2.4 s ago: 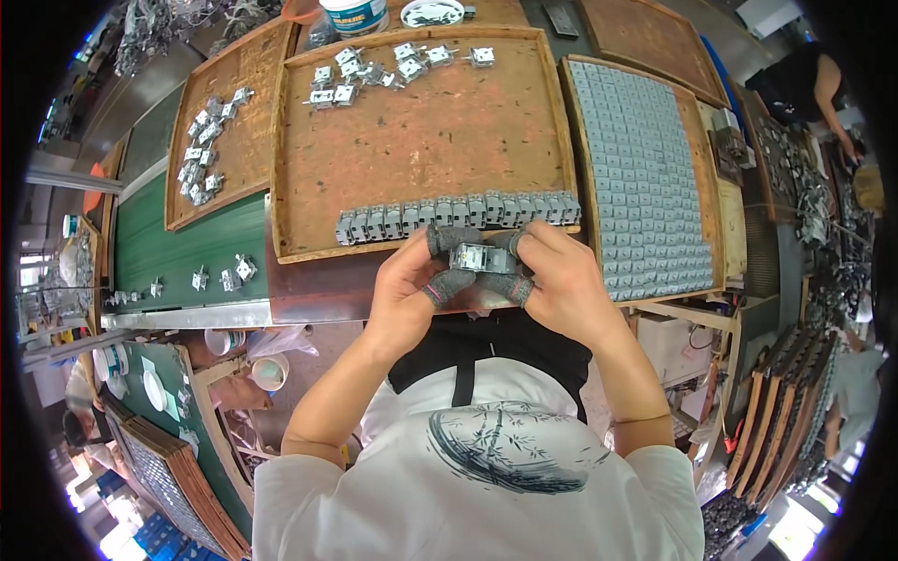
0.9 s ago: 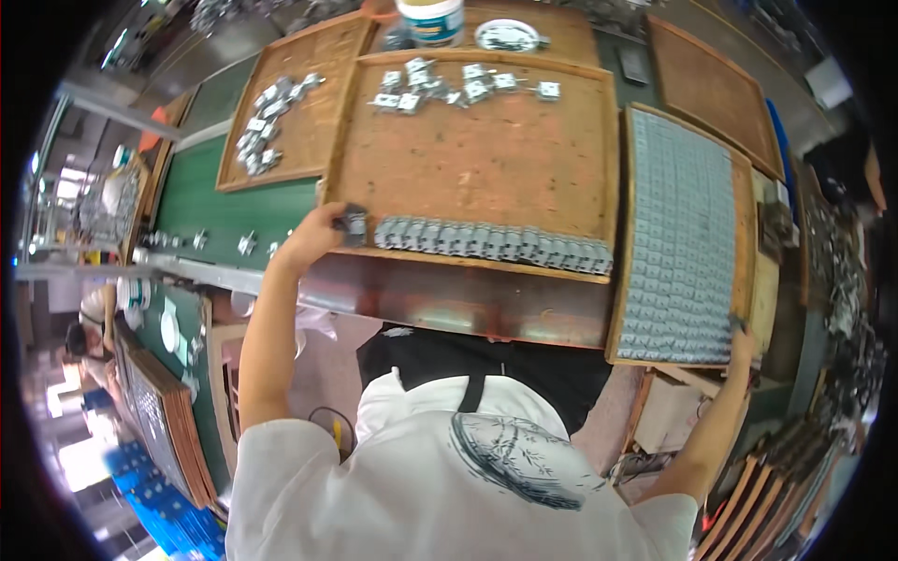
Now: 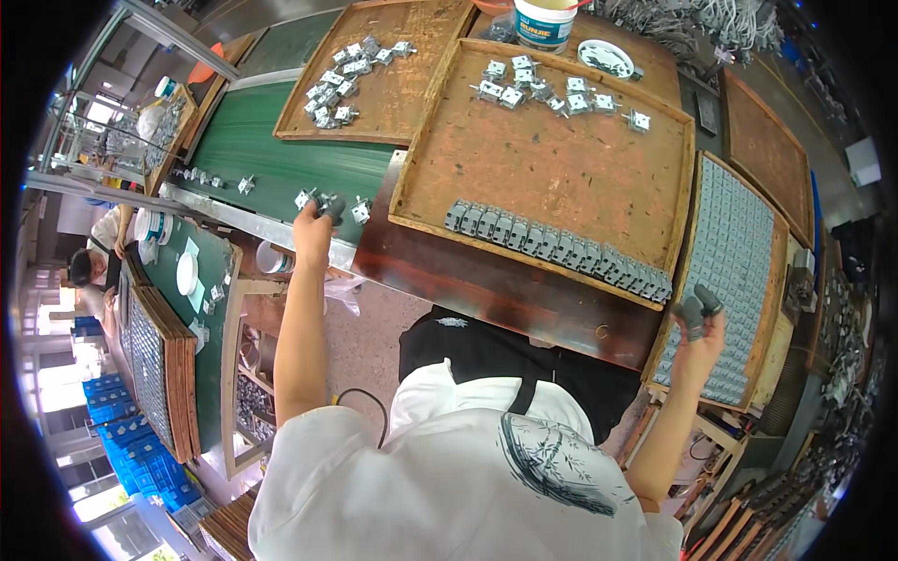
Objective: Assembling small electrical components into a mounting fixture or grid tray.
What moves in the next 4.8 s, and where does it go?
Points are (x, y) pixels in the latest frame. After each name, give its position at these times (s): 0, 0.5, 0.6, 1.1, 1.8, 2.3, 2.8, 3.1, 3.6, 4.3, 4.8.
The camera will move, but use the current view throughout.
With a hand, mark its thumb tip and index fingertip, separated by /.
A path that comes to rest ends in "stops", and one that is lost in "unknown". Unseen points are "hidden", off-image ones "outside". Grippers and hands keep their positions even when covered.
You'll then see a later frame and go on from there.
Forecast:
small metal switch body: (320, 203) (536, 247) (555, 254) (597, 299) (593, 296) (557, 305) (437, 196) (431, 210) (449, 210) stops
small metal switch body: (361, 212) (361, 212) (361, 212) (361, 212) (361, 212) (361, 212) (361, 212) (361, 212) (361, 212) (353, 186) (437, 186)
gray square switch cover: (693, 309) (626, 302) (615, 295) (608, 307) (592, 304) (553, 312) hidden hidden hidden hidden hidden
gray square switch cover: hidden hidden hidden hidden hidden hidden (747, 377) (738, 377) (751, 359) (665, 308) (636, 301)
left hand: (335, 209)/(335, 203) (505, 237)/(518, 208) (541, 262)/(551, 225) (585, 319)/(599, 285) (576, 315)/(595, 273) (537, 309)/(561, 282) (408, 196)/(439, 185) (393, 214)/(424, 189) (359, 220)/(346, 213) (350, 201)/(344, 185) (452, 192)/(457, 176)
right hand: (691, 304)/(700, 288) (623, 302)/(631, 280) (604, 314)/(620, 278) (605, 322)/(629, 313) (587, 318)/(606, 298) (581, 334)/(595, 292) (750, 369)/(752, 375) (738, 374)/(742, 372) (757, 355)/(758, 347) (665, 306)/(667, 292) (628, 313)/(639, 283)

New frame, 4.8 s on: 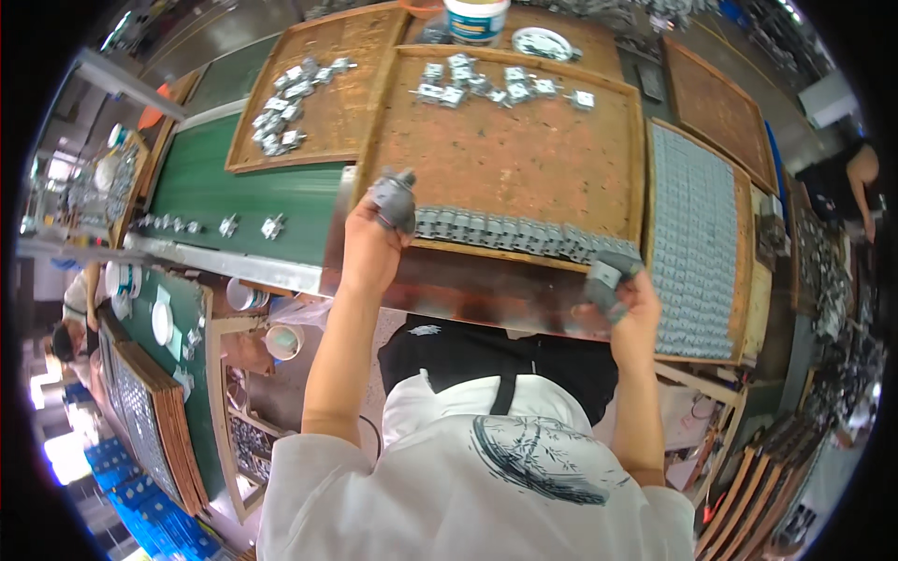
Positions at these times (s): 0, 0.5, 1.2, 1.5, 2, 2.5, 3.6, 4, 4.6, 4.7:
small metal switch body: (387, 195) (543, 277) (545, 280) (541, 295) (376, 204) (382, 211) stops
small metal switch body: (272, 227) (272, 227) (272, 227) (272, 227) (272, 227) hidden (304, 224) (291, 193) (499, 252) (515, 257)
gray square switch cover: (605, 275) (569, 293) (549, 292) (543, 302) (376, 210) hidden hidden hidden hidden hidden
gray square switch cover: hidden hidden hidden hidden hidden (724, 347) (677, 296) (649, 292) (592, 275) (598, 281)
left hand: (403, 199)/(407, 183) (522, 289)/(538, 262) (534, 307)/(545, 249) (538, 325)/(558, 264) (368, 218)/(378, 190) (360, 225)/(394, 195) (301, 239)/(289, 221) (276, 196)/(290, 198) (475, 217)/(509, 225) (503, 245)/(525, 228)
right hand: (599, 287)/(605, 257) (566, 307)/(585, 288) (552, 307)/(567, 290) (523, 321)/(538, 305) (609, 290)/(607, 282) (724, 343)/(727, 339) (680, 290)/(681, 278) (650, 281)/(652, 269) (578, 295)/(596, 258) (584, 298)/(602, 262)

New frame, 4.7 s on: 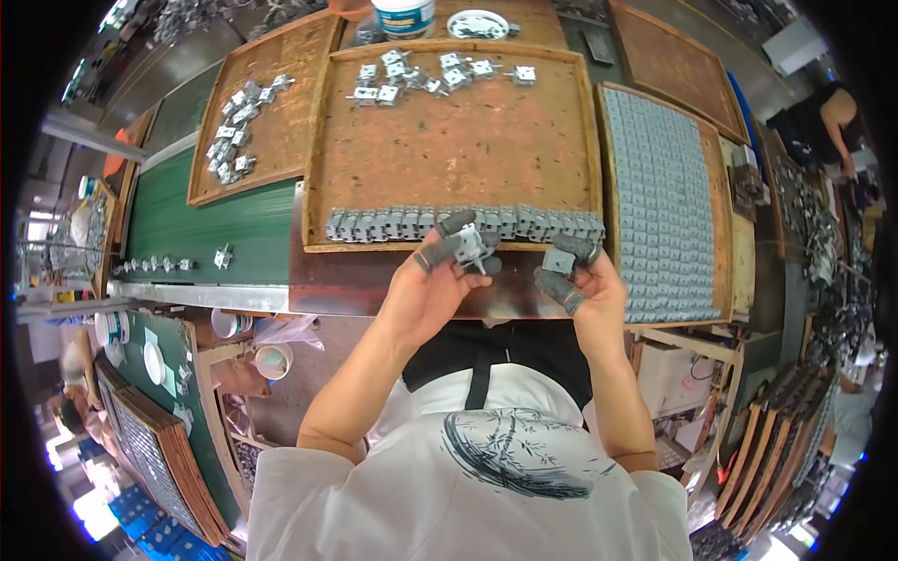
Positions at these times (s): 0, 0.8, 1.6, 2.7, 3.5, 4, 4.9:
small metal switch body: (471, 247) (520, 264) (471, 290) (335, 223) (324, 224) stops
small metal switch body: (223, 258) (223, 258) (223, 258) hidden (248, 254) (246, 243) (514, 266)
gray square switch cover: (558, 261) (529, 270) (482, 296) hidden hidden hidden hidden
gray square switch cover: hidden hidden hidden (708, 313) (735, 308) (634, 256) (526, 274)
left hand: (450, 238)/(474, 217) (503, 289)/(521, 247) (473, 317)/(481, 257) (313, 220)/(321, 197) (240, 250)/(227, 261) (256, 234)/(249, 225) (498, 287)/(506, 252)
right hand: (545, 281)/(560, 240) (538, 286)/(548, 270) (461, 317)/(478, 293) (712, 314)/(717, 315) (737, 309)/(740, 302) (630, 252)/(634, 237) (537, 295)/(546, 273)

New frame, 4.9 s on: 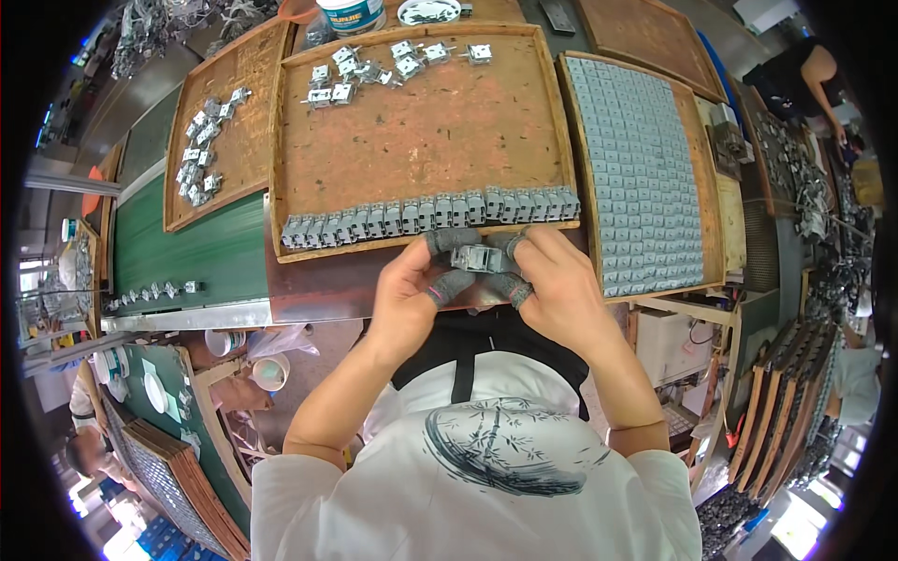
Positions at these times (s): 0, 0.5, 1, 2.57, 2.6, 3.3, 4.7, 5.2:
small metal switch body: (470, 258) (492, 273) (370, 279) (295, 234) (294, 234) hidden (278, 232) (278, 232)
small metal switch body: (192, 286) (192, 286) (192, 286) (192, 286) (192, 286) (207, 264) (561, 122) (554, 171)
gray square switch cover: (495, 259) (509, 276) (409, 274) hidden hidden hidden hidden hidden
gray square switch cover: hidden hidden hidden hidden hidden (672, 130) (578, 170) (551, 197)
left hand: (467, 278)/(471, 239) (511, 299)/(503, 229) (413, 286)/(417, 251) (309, 227)/(299, 201) (300, 229)/(290, 201) (211, 264)/(203, 257) (518, 184)/(513, 142) (520, 223)/(535, 175)
right hand: (511, 280)/(516, 256) (500, 288)/(518, 247) (455, 305)/(461, 263) (515, 297)/(509, 289) (520, 294)/(512, 286) (668, 130)/(668, 129) (570, 182)/(572, 147) (566, 216)/(572, 191)

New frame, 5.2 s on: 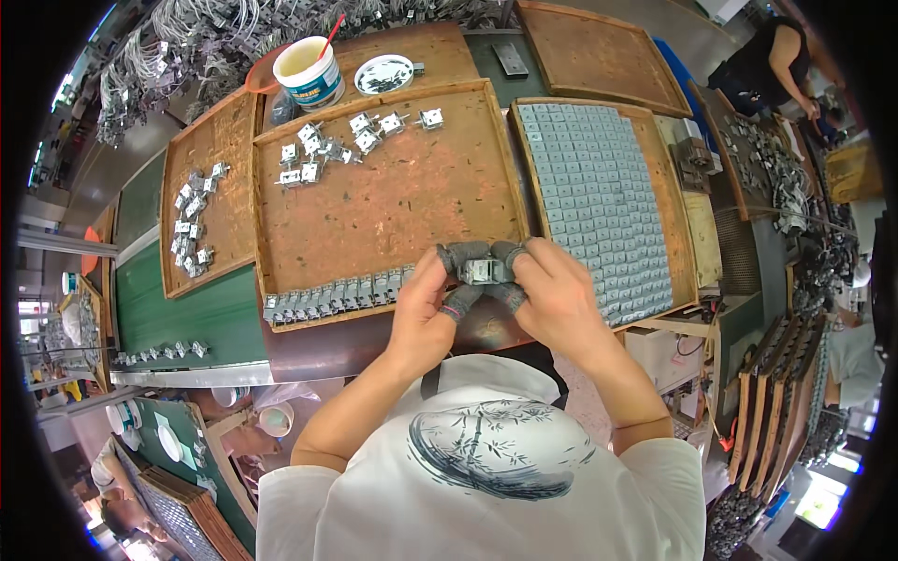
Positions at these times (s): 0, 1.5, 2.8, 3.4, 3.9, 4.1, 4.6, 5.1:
small metal switch body: (478, 271) (510, 229) hidden (517, 223) stops
small metal switch body: (431, 118) (431, 118) (469, 225) (504, 246) (510, 246) (517, 247) (493, 231) (503, 228)
gray square switch cover: (497, 271) (508, 243) hidden hidden hidden hidden hidden hidden
gray square switch cover: hidden (629, 137) (517, 229) (516, 251) (512, 259) (518, 263) (488, 247) hidden
left hand: (472, 295)/(480, 253) (503, 249)/(501, 218) (468, 241)/(469, 205) (493, 271)/(502, 229) (509, 278)/(510, 226) (517, 283)/(519, 232) (489, 256)/(486, 239) (397, 145)/(390, 119)
right hand: (513, 284)/(514, 264) (628, 135)/(636, 133) (520, 245)/(526, 217) (526, 263)/(530, 247) (503, 270)/(516, 241) (502, 278)/(514, 257) (632, 132)/(641, 136) (638, 124)/(645, 131)

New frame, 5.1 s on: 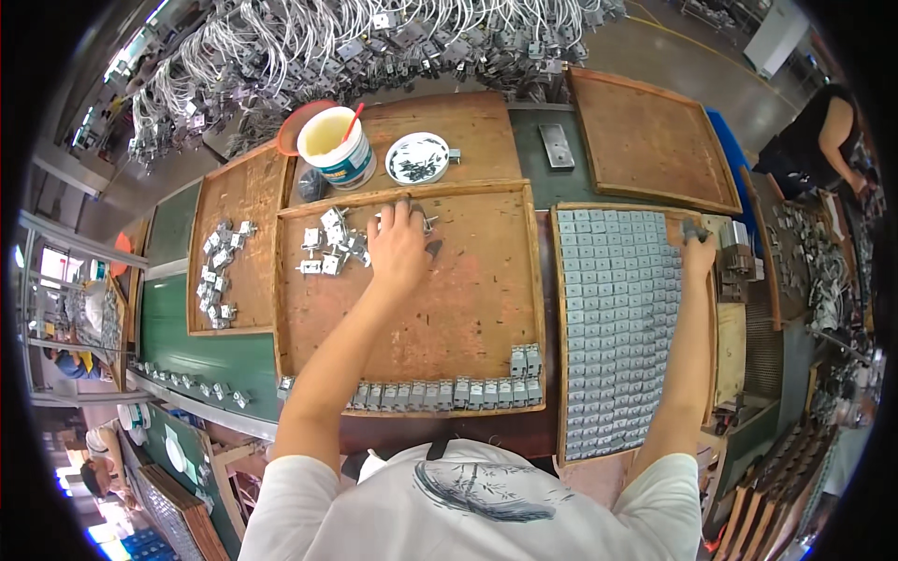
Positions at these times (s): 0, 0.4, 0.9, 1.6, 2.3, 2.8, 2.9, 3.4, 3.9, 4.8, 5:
small metal switch body: (418, 224) (443, 259) (443, 389) (484, 401) (478, 349) (501, 357) (505, 357) (506, 354) (506, 354) (506, 354) hidden
small metal switch body: hidden hidden (252, 405) (252, 405) (252, 405) (252, 405) (252, 405) (255, 396) (340, 392) (467, 407) (484, 412)
gray square switch cover: (692, 230) (606, 304) (516, 379) (499, 393) (481, 354) hidden hidden hidden hidden hidden hidden
gray square switch cover: hidden hidden hidden hidden hidden (679, 253) (681, 252) (688, 249) (519, 363) (486, 403) (495, 409)
left hand: (423, 242)/(419, 214) (459, 263)/(448, 249) (460, 390)/(458, 360) (476, 427)/(490, 371) (462, 360)/(484, 326) (484, 373)/(498, 341) (490, 373)/(499, 337) (262, 395)/(250, 391) (353, 387)/(349, 352) (473, 413)/(472, 360) (493, 429)/(493, 376)
right hand: (683, 225)/(690, 232) (603, 301)/(609, 282) (513, 397)/(523, 364) (519, 408)/(514, 393) (616, 316)/(620, 313) (680, 248)/(684, 246) (688, 247)/(690, 242) (692, 247)/(692, 232) (513, 373)/(520, 344) (486, 418)/(501, 395) (479, 431)/(497, 403)

